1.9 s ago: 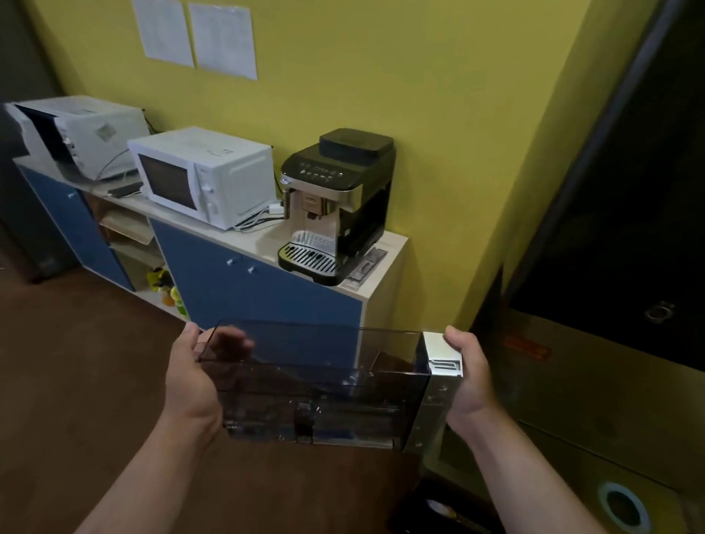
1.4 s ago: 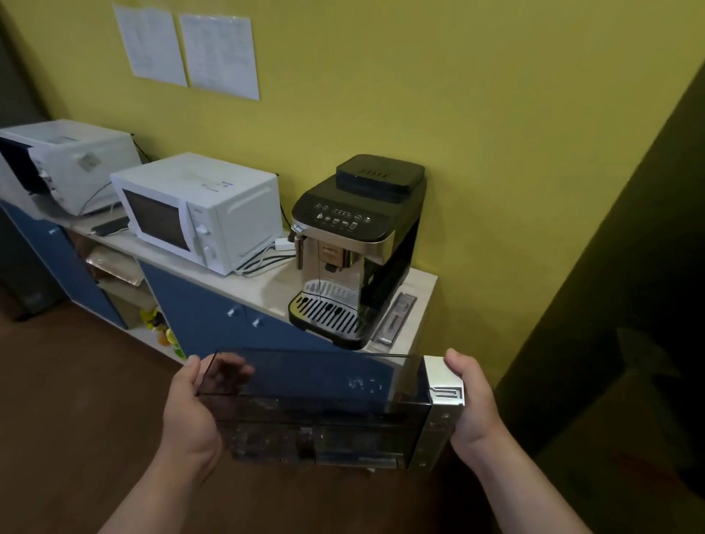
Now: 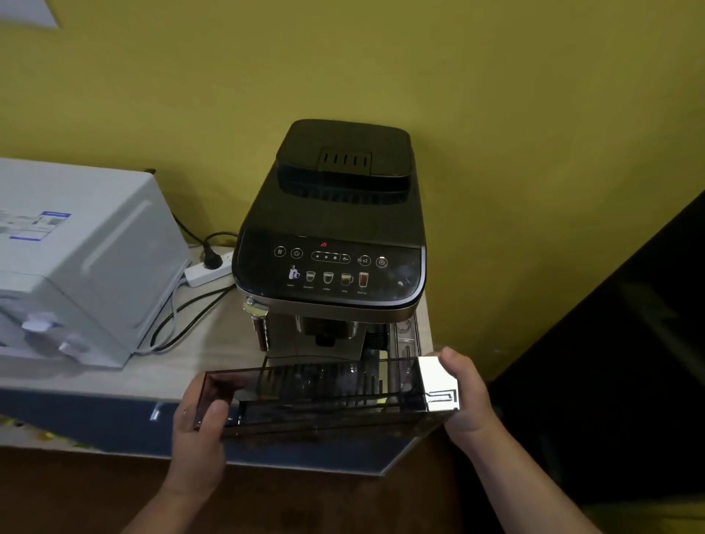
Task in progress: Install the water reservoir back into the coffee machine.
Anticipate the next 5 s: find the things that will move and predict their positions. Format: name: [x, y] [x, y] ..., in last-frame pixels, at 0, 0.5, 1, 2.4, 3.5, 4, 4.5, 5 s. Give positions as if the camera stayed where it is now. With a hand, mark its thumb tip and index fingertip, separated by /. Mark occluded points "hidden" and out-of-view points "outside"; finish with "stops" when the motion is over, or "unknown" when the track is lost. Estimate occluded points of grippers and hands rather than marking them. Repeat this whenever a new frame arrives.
clear water reservoir with silver end: [328, 399] [325, 378] [326, 369] [322, 373] [323, 376] [324, 393] [312, 388] [303, 388]
clear plastic reservoir lid: [407, 345] [407, 345] hidden [419, 327] [552, 310] [349, 356] [310, 361] [303, 364]
left hand: [225, 397]/[243, 382] [233, 378]/[234, 357] [259, 379]/[254, 334] [275, 399]/[256, 345] [273, 398]/[254, 351] [266, 395]/[250, 353] [255, 397]/[250, 343] [246, 397]/[246, 346]
right hand: [438, 353]/[413, 366] [427, 334]/[408, 349] [429, 332]/[406, 340] [418, 350]/[420, 354] [542, 314]/[548, 310] [373, 371]/[372, 371] [313, 363]/[313, 362] [305, 354]/[301, 355]

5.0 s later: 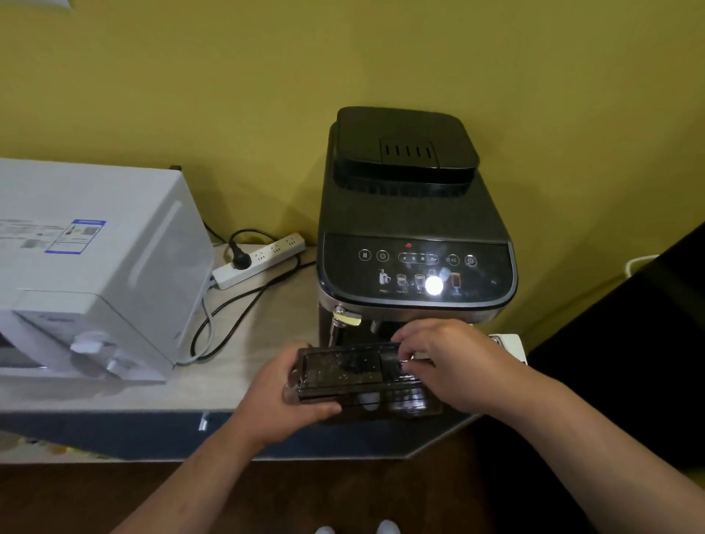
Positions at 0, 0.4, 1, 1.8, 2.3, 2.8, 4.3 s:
clear water reservoir with silver end: [394, 394] [398, 394] [401, 395] [399, 386] [399, 391] [398, 380] [561, 458]
clear plastic reservoir lid: [386, 369] [384, 367] [389, 369] [389, 366] [385, 370] [391, 366] [550, 424]
left hand: [340, 408]/[324, 354] [341, 411]/[324, 353] [339, 408]/[326, 355] [338, 408]/[324, 354] [339, 423]/[333, 353] [342, 416]/[337, 355] [475, 361]/[471, 352]
right hand: [399, 361]/[391, 361] [403, 368]/[396, 369] [412, 367]/[405, 371] [414, 392]/[406, 367] [447, 403]/[451, 345] [487, 406]/[481, 348] outside/[661, 528]

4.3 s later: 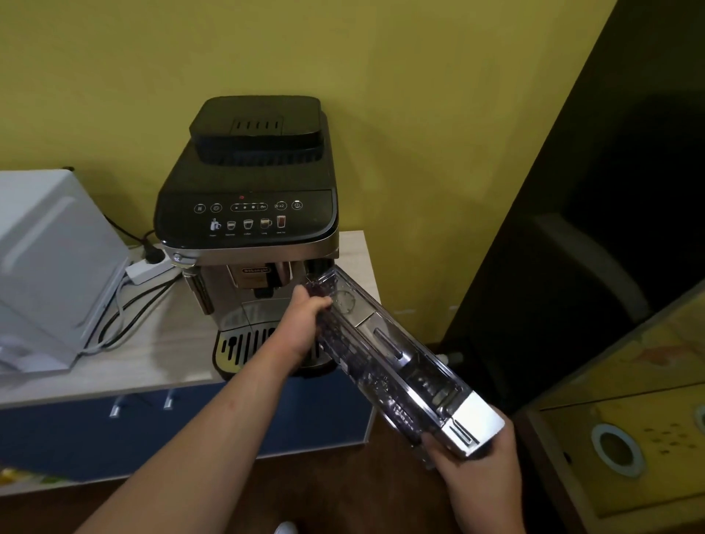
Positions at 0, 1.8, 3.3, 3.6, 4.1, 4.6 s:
clear water reservoir with silver end: [394, 368] [353, 370] [323, 323] [327, 319] [322, 316] [321, 316]
clear plastic reservoir lid: [386, 340] [348, 348] [322, 305] [327, 302] [320, 301] [318, 300]
left hand: [326, 299]/[327, 293] [326, 290]/[328, 294] [312, 286]/[319, 285] [314, 290]/[322, 286] [204, 308]/[201, 311] [219, 302]/[213, 277]
right hand: [414, 448]/[462, 406] [322, 472]/[364, 421] [274, 401]/[333, 345] [286, 409]/[330, 341] [290, 405]/[339, 338] [284, 404]/[338, 338]

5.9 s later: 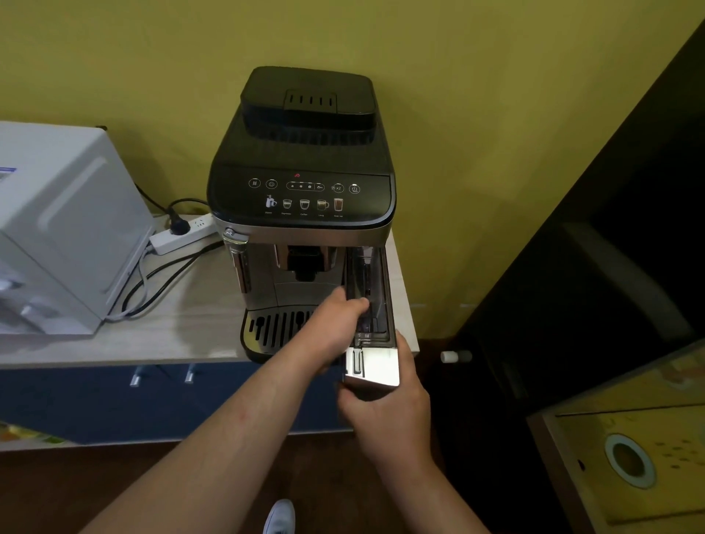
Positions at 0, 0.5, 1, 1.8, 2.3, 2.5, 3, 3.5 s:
clear water reservoir with silver end: [371, 306] [374, 302] [369, 290] [369, 284] [364, 270] [363, 261] stops
clear plastic reservoir lid: [370, 288] [372, 283] [369, 271] [368, 261] hidden hidden hidden hidden
left hand: [367, 297]/[368, 298] [364, 295]/[366, 297] [353, 267]/[365, 283] [260, 277]/[252, 251] [263, 276]/[245, 246] [262, 279]/[244, 246] [265, 302]/[252, 249] [265, 300]/[255, 254]
right hand: [335, 392]/[383, 327] [343, 384]/[386, 319] [339, 339]/[378, 285] [340, 313]/[383, 261] [342, 279]/[382, 239] [336, 270]/[360, 240] [346, 274]/[361, 255] [347, 267]/[363, 252]

